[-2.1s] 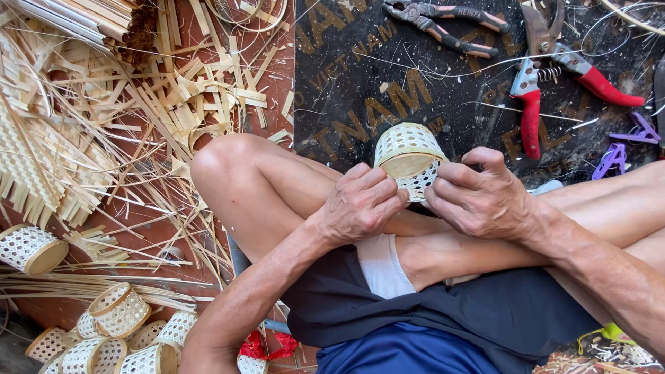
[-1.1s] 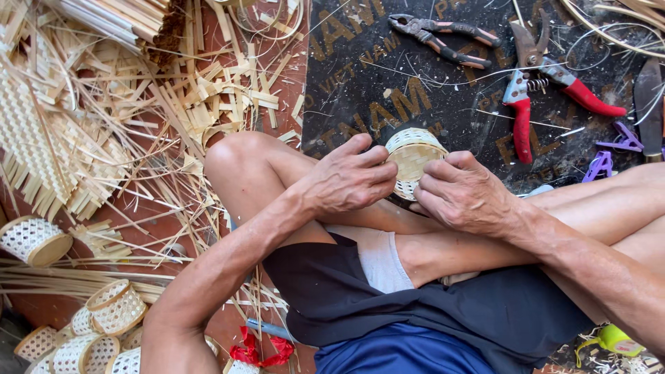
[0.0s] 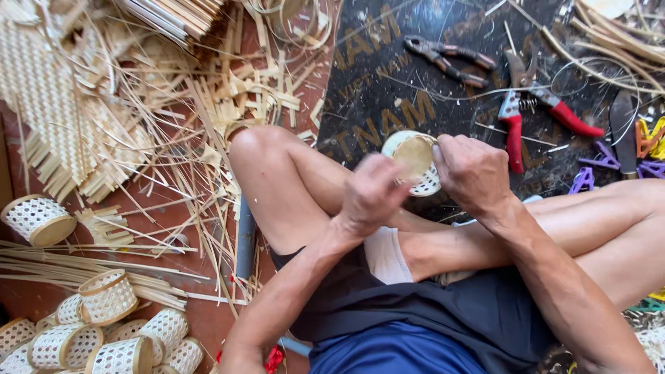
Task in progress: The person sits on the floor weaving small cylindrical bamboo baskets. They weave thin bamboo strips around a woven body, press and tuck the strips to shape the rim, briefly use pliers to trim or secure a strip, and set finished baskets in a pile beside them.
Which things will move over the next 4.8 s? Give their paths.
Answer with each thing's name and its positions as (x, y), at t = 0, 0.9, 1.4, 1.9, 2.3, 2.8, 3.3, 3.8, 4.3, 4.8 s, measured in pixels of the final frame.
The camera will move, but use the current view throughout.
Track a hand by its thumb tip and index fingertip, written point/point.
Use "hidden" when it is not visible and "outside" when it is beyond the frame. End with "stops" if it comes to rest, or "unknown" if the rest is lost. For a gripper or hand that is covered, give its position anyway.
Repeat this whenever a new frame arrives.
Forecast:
small woven bamboo basket with unfinished rim: (412, 162) (425, 160) (417, 140) (417, 129) (415, 128) (407, 188) (407, 180) (414, 180) (417, 177) (418, 166)
left hand: (416, 177)/(408, 164) (408, 147)/(402, 131) (403, 110)/(396, 116) (392, 144)/(386, 117) (391, 146)/(385, 120) (387, 161)/(392, 152) (392, 137)/(393, 136) (394, 146)/(391, 139) (399, 140)/(401, 131) (393, 149)/(384, 138)
right hand: (434, 148)/(445, 155) (444, 142)/(444, 132) (437, 115)/(445, 118) (440, 140)/(436, 123) (430, 148)/(435, 118) (414, 168)/(410, 154) (416, 142)/(419, 140) (419, 142)/(423, 140) (417, 144)/(429, 141) (435, 147)/(446, 140)

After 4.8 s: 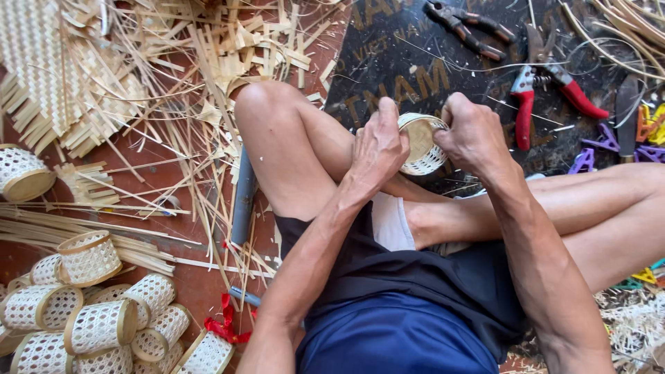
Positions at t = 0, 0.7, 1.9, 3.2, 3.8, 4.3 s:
small woven bamboo basket with unfinished rim: (421, 144) (417, 156) (419, 157) (415, 152) (413, 159) (415, 122)
left hand: (398, 126)/(390, 114) (409, 112)/(413, 105) (410, 115)/(413, 105) (402, 120)/(401, 108) (406, 119)/(410, 109) (402, 110)/(392, 88)
right hand: (439, 127)/(451, 120) (416, 116)/(424, 109) (429, 110)/(436, 107) (421, 118)/(426, 112) (424, 119)/(426, 114) (438, 118)/(442, 115)

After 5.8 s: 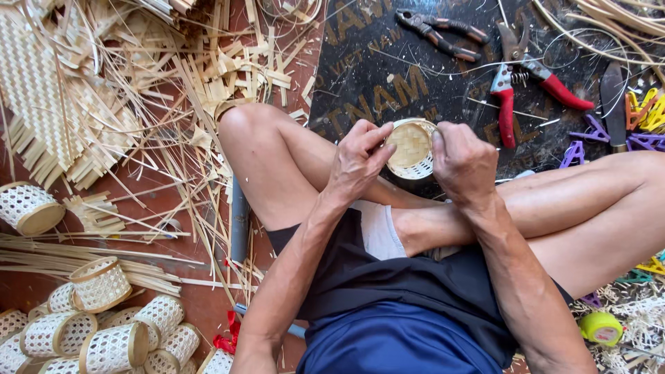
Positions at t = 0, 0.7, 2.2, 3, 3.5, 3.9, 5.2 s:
small woven bamboo basket with unfinished rim: (412, 149) (388, 67) (335, 48) (404, 71) (398, 104) (404, 108) (423, 132)
left hand: (392, 145)/(390, 123) (362, 104)/(349, 57) (287, 59)/(363, 49) (405, 119)/(371, 47) (359, 109)/(359, 85) (375, 104)/(379, 95) (430, 167)/(399, 96)
right hand: (435, 133)/(438, 129) (442, 70)/(436, 50) (456, 54)/(455, 37) (471, 66)/(430, 49) (441, 89)/(437, 84) (434, 88)/(434, 81) (457, 144)/(458, 123)

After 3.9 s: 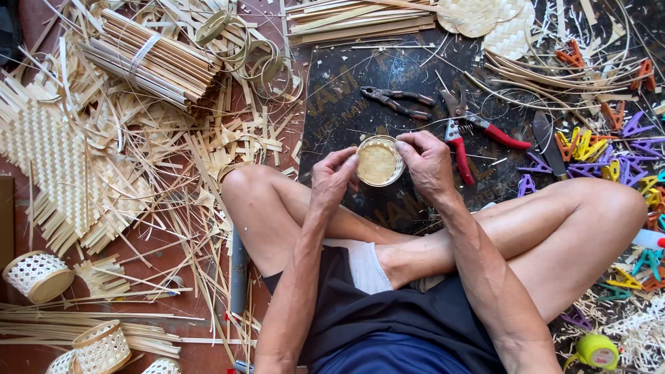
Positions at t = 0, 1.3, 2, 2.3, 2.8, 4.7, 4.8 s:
small woven bamboo basket with unfinished rim: (379, 161) (395, 179) (383, 208) (383, 205) (370, 178) stops
left hand: (356, 160)/(358, 151) (406, 208)/(371, 152) (371, 191)/(367, 185) (371, 192)/(366, 187) (181, 246)/(178, 241) (189, 275)/(192, 276) (185, 266)/(181, 264)
right hand: (401, 143)/(400, 138) (422, 186)/(421, 169) (386, 184)/(384, 177) (443, 155)/(443, 149) (429, 131)/(431, 133) (412, 116)/(416, 118) (416, 112)/(420, 114)

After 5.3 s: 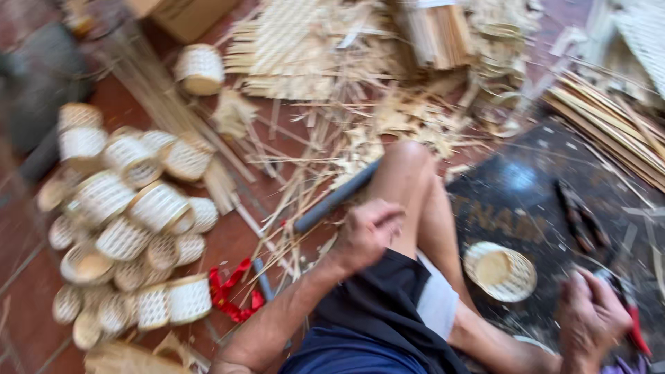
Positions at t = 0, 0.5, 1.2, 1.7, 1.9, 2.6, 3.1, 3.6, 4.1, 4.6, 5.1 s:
long thin bamboo strip: (488, 244) outside (605, 350) (540, 264) (524, 242) (390, 184) (304, 146) (299, 148) (297, 105) (261, 80) (264, 85)
long narrow gray pipe: (338, 197) (338, 197) (341, 179) (343, 167) (342, 178) (318, 201) (325, 199) stops
left hand: (397, 222)/(402, 215) (464, 336)/(469, 335) (353, 192)/(349, 177) (351, 175)/(342, 166) (357, 178)/(341, 163) (333, 192)/(323, 183) (87, 314)/(88, 312) (164, 308)/(157, 299) (176, 303)/(170, 296) (152, 357)/(158, 356) (77, 165)/(69, 136)
right hand: (578, 279)/(573, 274) (584, 335)/(577, 324) (606, 352)/(598, 342) (602, 299)/(592, 294) (570, 249)/(563, 246) (459, 159)/(460, 154) (283, 213)/(286, 212) (288, 207)/(295, 212) (299, 179)/(302, 178) (266, 203)/(268, 201) (266, 230)/(267, 221)

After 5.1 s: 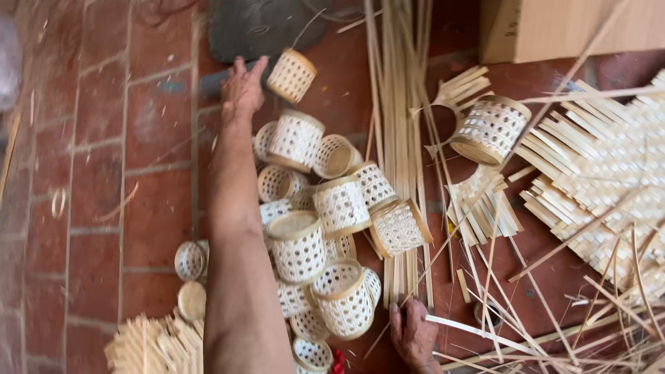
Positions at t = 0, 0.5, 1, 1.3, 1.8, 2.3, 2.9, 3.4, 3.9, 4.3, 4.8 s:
long thin bamboo strip: (519, 145) (462, 172) (466, 182) (433, 163) (470, 130) outside outside outside outside outside outside
wide gray plastic pipe: (229, 81) (225, 83) (215, 94) (186, 108) (240, 208) outside outside hidden hidden hidden hidden
left hand: (255, 94)/(264, 57) (256, 99)/(252, 88) (249, 108)/(241, 98) (180, 105)/(160, 106) (218, 187)/(202, 184) outside outside outside outside outside outside
right hand: (395, 306)/(404, 299) (381, 318)/(390, 310) (385, 321)/(392, 316) (369, 312)/(380, 311) (383, 281)/(385, 284) outside outside outside outside unknown

